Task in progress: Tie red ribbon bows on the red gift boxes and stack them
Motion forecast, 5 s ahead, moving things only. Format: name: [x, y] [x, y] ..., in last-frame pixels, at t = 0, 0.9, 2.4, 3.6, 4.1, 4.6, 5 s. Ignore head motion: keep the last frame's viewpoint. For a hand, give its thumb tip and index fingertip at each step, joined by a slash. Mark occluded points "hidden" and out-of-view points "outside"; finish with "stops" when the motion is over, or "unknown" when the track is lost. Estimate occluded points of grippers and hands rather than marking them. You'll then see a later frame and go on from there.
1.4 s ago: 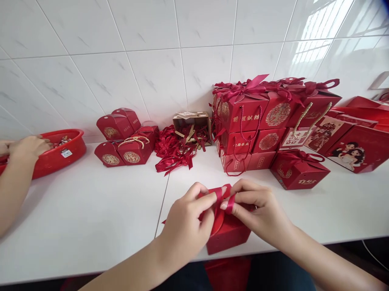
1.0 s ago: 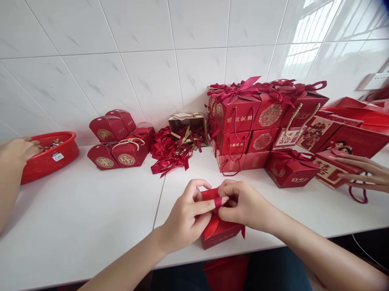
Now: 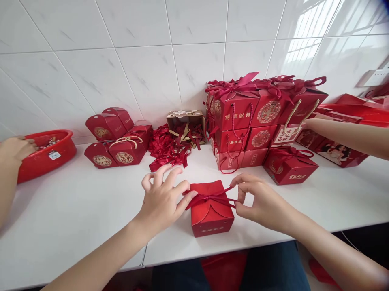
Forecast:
red gift box without handle: [211, 209] [255, 168] stops
red satin ribbon: [210, 197] [256, 155] [261, 158] stops
red gift box with gold rope handle: [128, 151] [128, 151] [140, 157] [220, 187] [220, 187] [220, 187] [224, 190]
red satin ribbon: hidden hidden hidden [200, 212] [257, 225] [281, 220] [272, 202]
left hand: [191, 190]/[185, 194] [168, 167]/[157, 153] [146, 160]/[128, 149] [185, 208]/[190, 212] unknown
right hand: [239, 205]/[244, 208] [255, 179]/[252, 161] [237, 209]/[233, 200] unknown

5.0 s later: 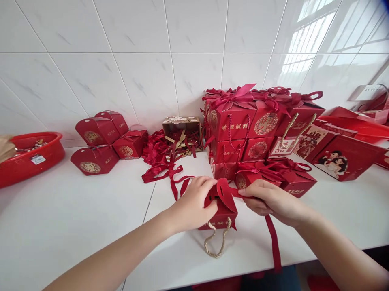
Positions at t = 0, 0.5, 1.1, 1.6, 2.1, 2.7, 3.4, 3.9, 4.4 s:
red gift box with gold rope handle: [219, 207] [215, 224] [213, 226] [210, 228] [206, 223] [211, 234] [214, 229] [213, 228] [217, 231]
red satin ribbon: [270, 226] [267, 237] [262, 236] [228, 207] [222, 223] [218, 237] [207, 223] [226, 220] [219, 223]
left hand: [215, 202]/[225, 188] [214, 212]/[224, 206] [217, 208]/[220, 211] [203, 181]/[207, 181] [185, 199]/[181, 184] [185, 205]/[179, 190] [164, 204]/[160, 212] [198, 202]/[195, 216] [187, 223]/[171, 238]
right hand: [237, 191]/[266, 206] [235, 213]/[266, 224] [227, 210]/[256, 225] [223, 179]/[221, 192] unknown

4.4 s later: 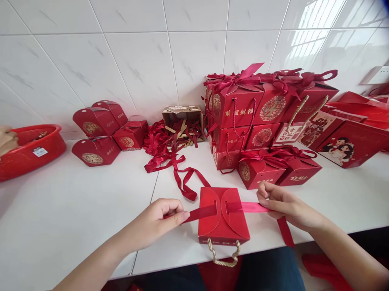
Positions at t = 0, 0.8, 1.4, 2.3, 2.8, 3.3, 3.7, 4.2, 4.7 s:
red satin ribbon: [224, 209] [227, 203] [226, 210] [248, 221] [242, 136] [216, 162] [232, 165] [221, 209] [221, 209]
left hand: [192, 209]/[177, 223] [173, 203]/[174, 194] [160, 140]/[163, 135] [223, 113]/[229, 110] [238, 135]/[232, 150] [207, 152]/[213, 142] [189, 174]/[188, 142] [173, 213]/[175, 207] [214, 214]/[217, 192]
right hand: [257, 200]/[266, 200] [263, 205]/[251, 199] [298, 146]/[284, 141] unknown

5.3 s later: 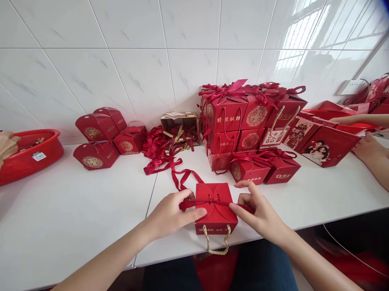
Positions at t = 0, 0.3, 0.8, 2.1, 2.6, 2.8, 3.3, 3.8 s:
red gift box with gold rope handle: [215, 209] [217, 209] [223, 221] [213, 215] [210, 213] [210, 213] [210, 196] [225, 170]
red satin ribbon: [213, 202] [215, 202] [218, 199] [211, 206] [208, 203] [208, 202] [208, 184] [224, 161]
left hand: [203, 205]/[195, 209] [182, 208]/[186, 210] [210, 202]/[221, 200] [190, 205]/[191, 212] [190, 193]/[184, 200] [188, 192]/[182, 201] [207, 215]/[195, 183] [225, 181]/[206, 155]
right hand: [233, 202]/[236, 192] [248, 206]/[251, 218] [220, 199]/[224, 208] [235, 207]/[241, 212] [238, 215]/[242, 219] [239, 213]/[243, 219] [235, 232]/[221, 215] [265, 199]/[265, 192]

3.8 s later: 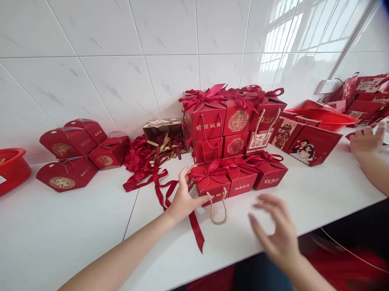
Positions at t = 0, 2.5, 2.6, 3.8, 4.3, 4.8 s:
red gift box with red rope handle: hidden [242, 233] [219, 240] [191, 220] [193, 216] [183, 224]
red satin ribbon: [173, 198] [173, 195] [171, 195] hidden hidden [222, 271]
left hand: [211, 195]/[190, 166] [198, 221]/[193, 194] [176, 216]/[173, 201] unknown
right hand: [253, 215]/[252, 207] [239, 268]/[249, 226] [214, 273]/[223, 223] unknown

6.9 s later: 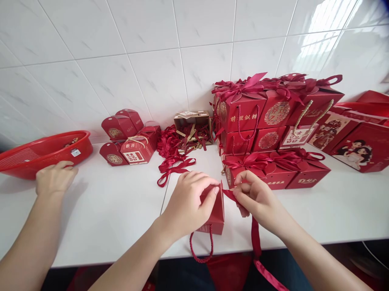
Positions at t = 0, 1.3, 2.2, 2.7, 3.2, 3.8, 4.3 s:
red gift box with red rope handle: [210, 210] [202, 203] [202, 203] [202, 203] [202, 203] [207, 206] [207, 204]
red satin ribbon: [255, 234] outside [274, 287] [268, 262] [257, 219] [246, 220] [245, 219]
left hand: [215, 188]/[221, 190] [204, 262]/[207, 245] outside/[266, 284] unknown
right hand: [232, 192]/[238, 187] [251, 246]/[247, 234] unknown

